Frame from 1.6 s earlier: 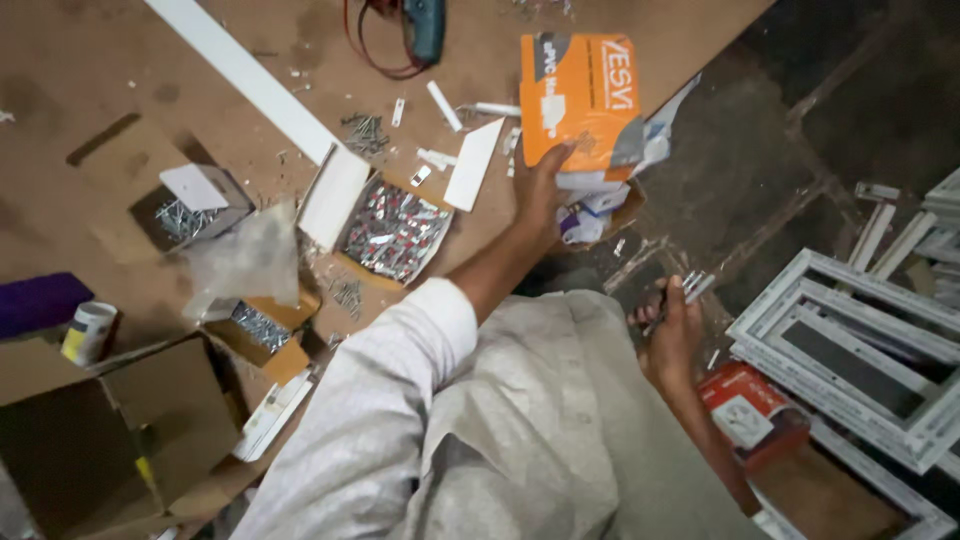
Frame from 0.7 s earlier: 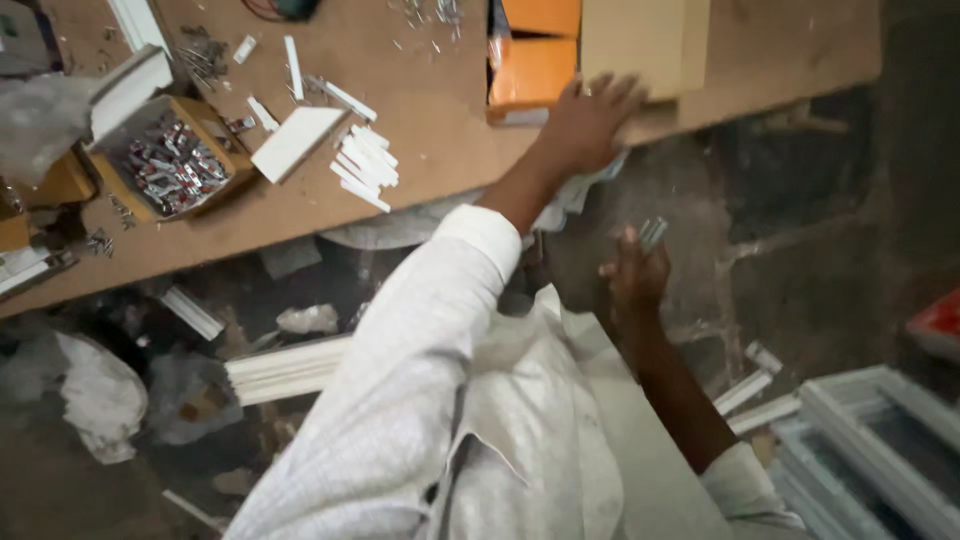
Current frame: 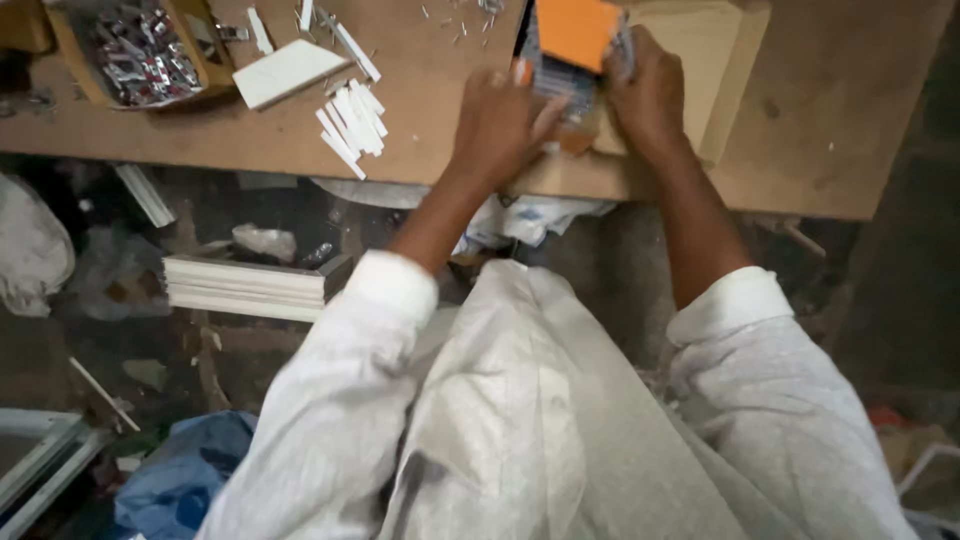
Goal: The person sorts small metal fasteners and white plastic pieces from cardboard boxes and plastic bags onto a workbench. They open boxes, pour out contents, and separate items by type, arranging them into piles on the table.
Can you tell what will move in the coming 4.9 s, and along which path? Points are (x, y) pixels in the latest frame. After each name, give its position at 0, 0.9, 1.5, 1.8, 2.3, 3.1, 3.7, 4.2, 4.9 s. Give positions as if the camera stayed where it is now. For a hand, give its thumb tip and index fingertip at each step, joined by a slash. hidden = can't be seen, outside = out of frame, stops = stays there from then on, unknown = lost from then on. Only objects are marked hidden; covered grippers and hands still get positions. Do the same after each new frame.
bunch of metal rods: (622, 48) outside (592, 75) hidden hidden hidden hidden hidden hidden
small metal roller fitting: hidden hidden hidden hidden hidden hidden (501, 277) (599, 274) hidden
left hand: (561, 118)/(544, 106) (524, 138)/(529, 130) (520, 146)/(518, 131) (525, 195)/(522, 151) (469, 263)/(451, 240) (415, 267)/(400, 247) (363, 15)/(369, 14) (531, 80)/(539, 65) (338, 204)/(335, 189)
right hand: (602, 48)/(619, 45) outside (595, 81)/(596, 64) (549, 113)/(568, 80) (599, 107)/(603, 96) (580, 102)/(591, 83) (469, 264)/(484, 261) (575, 263)/(584, 264) (375, 123)/(333, 140)

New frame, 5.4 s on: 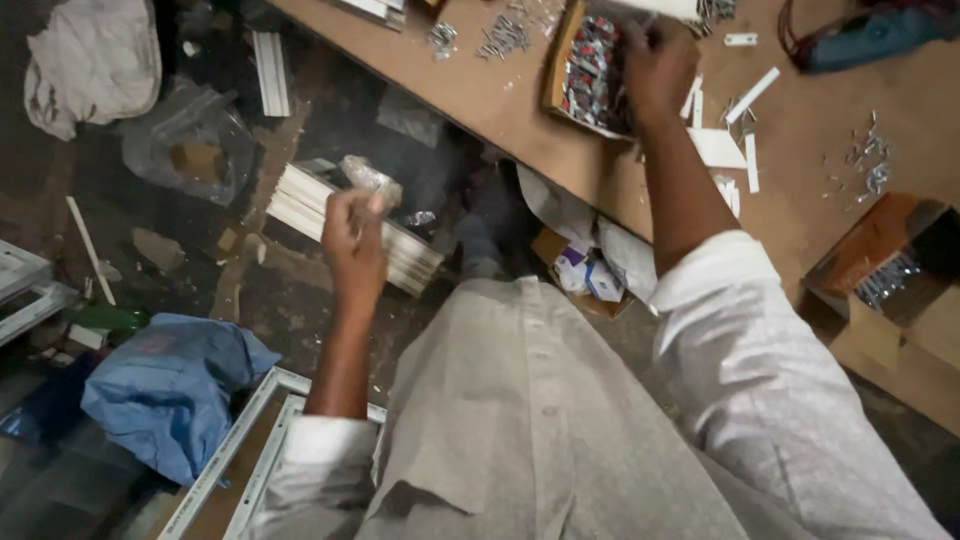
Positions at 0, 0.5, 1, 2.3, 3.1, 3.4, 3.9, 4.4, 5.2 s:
single metal rod: hidden (653, 55) (769, 172) (702, 223) hidden hidden hidden hidden hidden
small metal roller fitting: hidden (536, 88) hidden (648, 202) (516, 170) (454, 186) (371, 91) hidden hidden
small metal roller fitting: (678, 94) (678, 94) (678, 94) (678, 94) (678, 94) (680, 83) (683, 65) (419, 83) hidden
left hand: (382, 199)/(378, 199) (548, 93)/(545, 80) (544, 73)/(545, 62) (673, 220)/(670, 211) (522, 162)/(524, 148) (451, 174)/(456, 153) (357, 65)/(368, 58) (369, 48)/(379, 53) outside
right hand: (630, 18)/(647, 21) (686, 63)/(675, 66) (767, 184)/(772, 164) (721, 224)/(723, 208) (660, 140)/(666, 123) (662, 96)/(671, 91) (704, 53)/(692, 56) (400, 76)/(423, 65) outside

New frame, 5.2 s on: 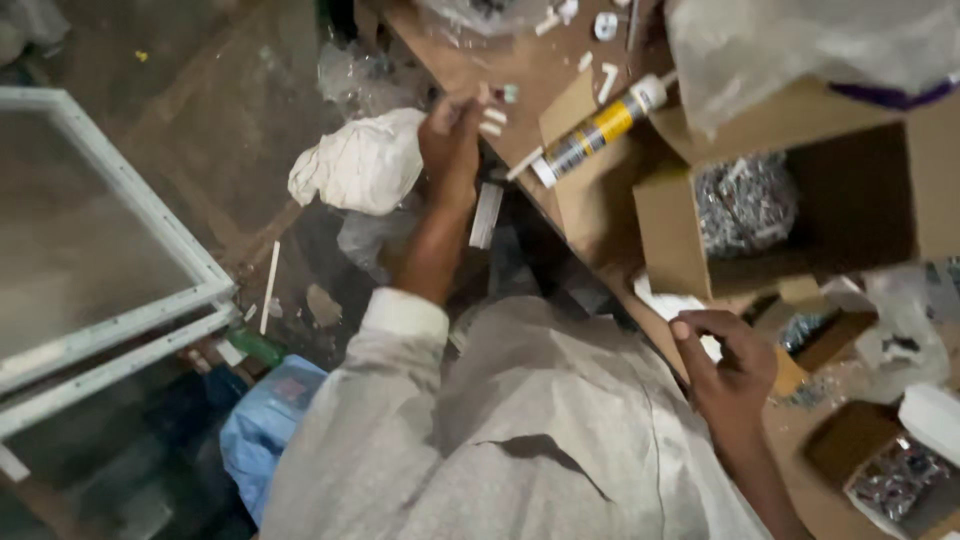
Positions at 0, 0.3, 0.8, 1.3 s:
clear plastic bag: (483, 15) outside stops
left hand: (483, 103)/(483, 110) (471, 24)/(462, 19) (571, 96)/(569, 89) (501, 147)/(509, 118)
right hand: (680, 328)/(685, 321) (648, 266)/(655, 260) (623, 212)/(633, 205) (638, 230)/(648, 228)

